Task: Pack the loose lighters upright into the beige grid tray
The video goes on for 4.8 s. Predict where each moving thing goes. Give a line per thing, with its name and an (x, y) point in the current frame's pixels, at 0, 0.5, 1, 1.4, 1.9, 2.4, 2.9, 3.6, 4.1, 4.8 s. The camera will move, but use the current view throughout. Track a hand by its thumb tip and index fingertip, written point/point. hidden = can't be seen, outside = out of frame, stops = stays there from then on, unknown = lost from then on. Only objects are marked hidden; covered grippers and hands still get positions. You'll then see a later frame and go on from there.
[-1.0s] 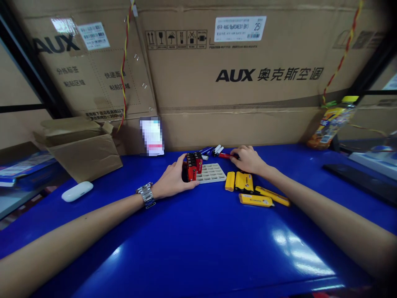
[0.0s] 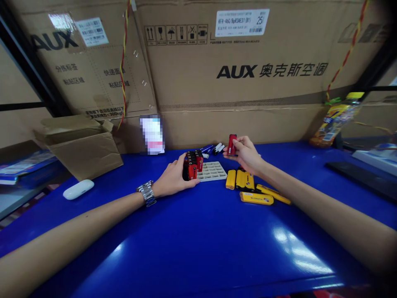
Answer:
red lighter: (232, 145) (226, 150) (229, 152) (230, 152) (223, 157) (202, 165) stops
red lighter: (255, 166) (255, 166) (255, 166) (255, 166) (255, 166) (255, 166) (255, 166) (245, 164) (228, 149) (228, 153)
right hand: (232, 140)/(236, 141) (220, 140)/(223, 151) (227, 139)/(224, 156) (230, 142)/(229, 153) (220, 141)/(219, 158) (205, 163)/(201, 159) (209, 164)/(203, 156) (250, 167)/(245, 164) (222, 153)/(226, 155) (214, 155)/(226, 162)

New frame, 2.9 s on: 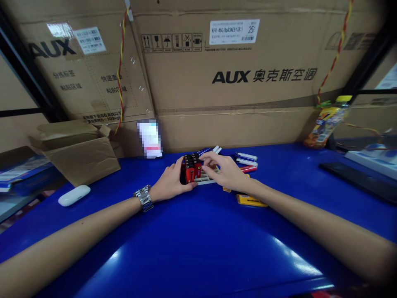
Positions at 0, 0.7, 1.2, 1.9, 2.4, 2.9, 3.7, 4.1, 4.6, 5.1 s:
red lighter: (248, 169) (241, 166) (224, 152) (223, 157) (227, 156) (219, 156) (226, 155) (227, 155) (226, 157) (217, 160)
right hand: (205, 167)/(199, 160) (247, 169)/(242, 166) (218, 156)/(222, 158) (211, 158)/(222, 164) (213, 156)/(226, 164) (216, 148)/(212, 157) (222, 142)/(230, 161) (225, 142)/(228, 160) (226, 145)/(227, 161) (214, 148)/(216, 163)

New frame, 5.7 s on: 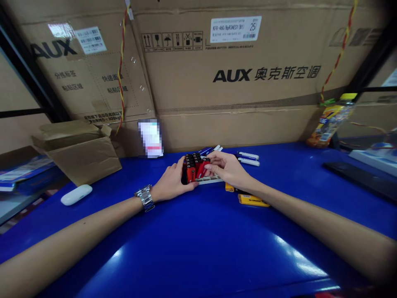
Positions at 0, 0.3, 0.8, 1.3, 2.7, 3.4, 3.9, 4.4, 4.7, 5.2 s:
white lighter: (249, 161) (249, 161) (249, 161) (246, 161) (224, 148) (229, 154) (229, 154) (222, 158) (214, 165) (208, 165)
right hand: (205, 166)/(206, 164) (203, 171)/(205, 170) (208, 165)/(211, 172) (243, 158)/(244, 154) (219, 146)/(225, 158) (219, 157)/(230, 162) (219, 157)/(230, 162) (219, 146)/(215, 163) (209, 158)/(212, 162) (209, 162)/(213, 165)

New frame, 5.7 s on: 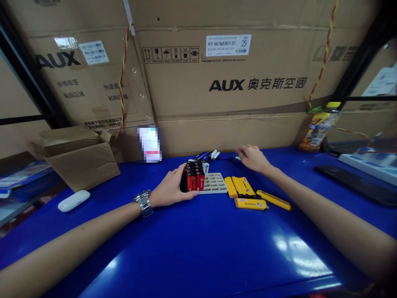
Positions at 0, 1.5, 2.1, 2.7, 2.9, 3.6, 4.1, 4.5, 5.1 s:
white lighter: hidden (227, 156) (226, 159) (225, 161) (221, 161) (208, 169) stops

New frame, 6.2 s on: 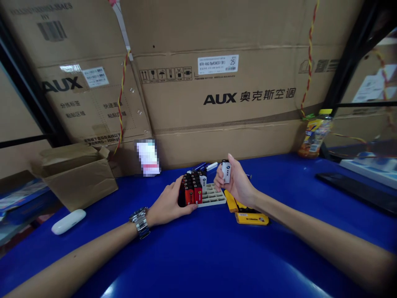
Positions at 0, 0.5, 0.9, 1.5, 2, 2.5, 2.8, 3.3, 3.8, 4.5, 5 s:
white lighter: (226, 171) (223, 177) (223, 177) (222, 176) (208, 180) (205, 186) (205, 188) (204, 184) stops
white lighter: (212, 166) (212, 166) (212, 166) (212, 166) (212, 166) (212, 166) (212, 166) (211, 166) (211, 165) (225, 171) (228, 168)
right hand: (227, 154)/(223, 174) (221, 165)/(223, 183) (221, 166)/(223, 182) (221, 164)/(219, 181) (207, 177)/(206, 180) (207, 184)/(206, 184) (205, 184)/(211, 190) (216, 166)/(212, 164) (212, 165)/(211, 165) (219, 160)/(225, 175) (218, 166)/(229, 177)

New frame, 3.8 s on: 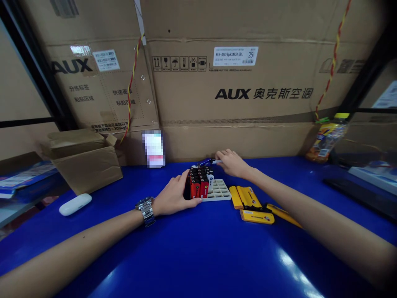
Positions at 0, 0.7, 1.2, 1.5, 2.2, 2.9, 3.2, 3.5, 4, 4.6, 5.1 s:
white lighter: (218, 161) (235, 168) (238, 165) (238, 167) (229, 171) (212, 186) (212, 186) (214, 191) stops
white lighter: hidden hidden hidden hidden hidden hidden hidden (200, 168) (210, 167) (230, 166) (230, 170)
right hand: (219, 161)/(218, 161) (229, 156)/(234, 172) (227, 162)/(238, 174) (225, 167)/(236, 175) (229, 161)/(222, 168) (213, 184)/(217, 187) (217, 176)/(224, 191) (216, 171)/(210, 171) (215, 174)/(211, 173) (227, 172)/(226, 168) (223, 163)/(232, 173)

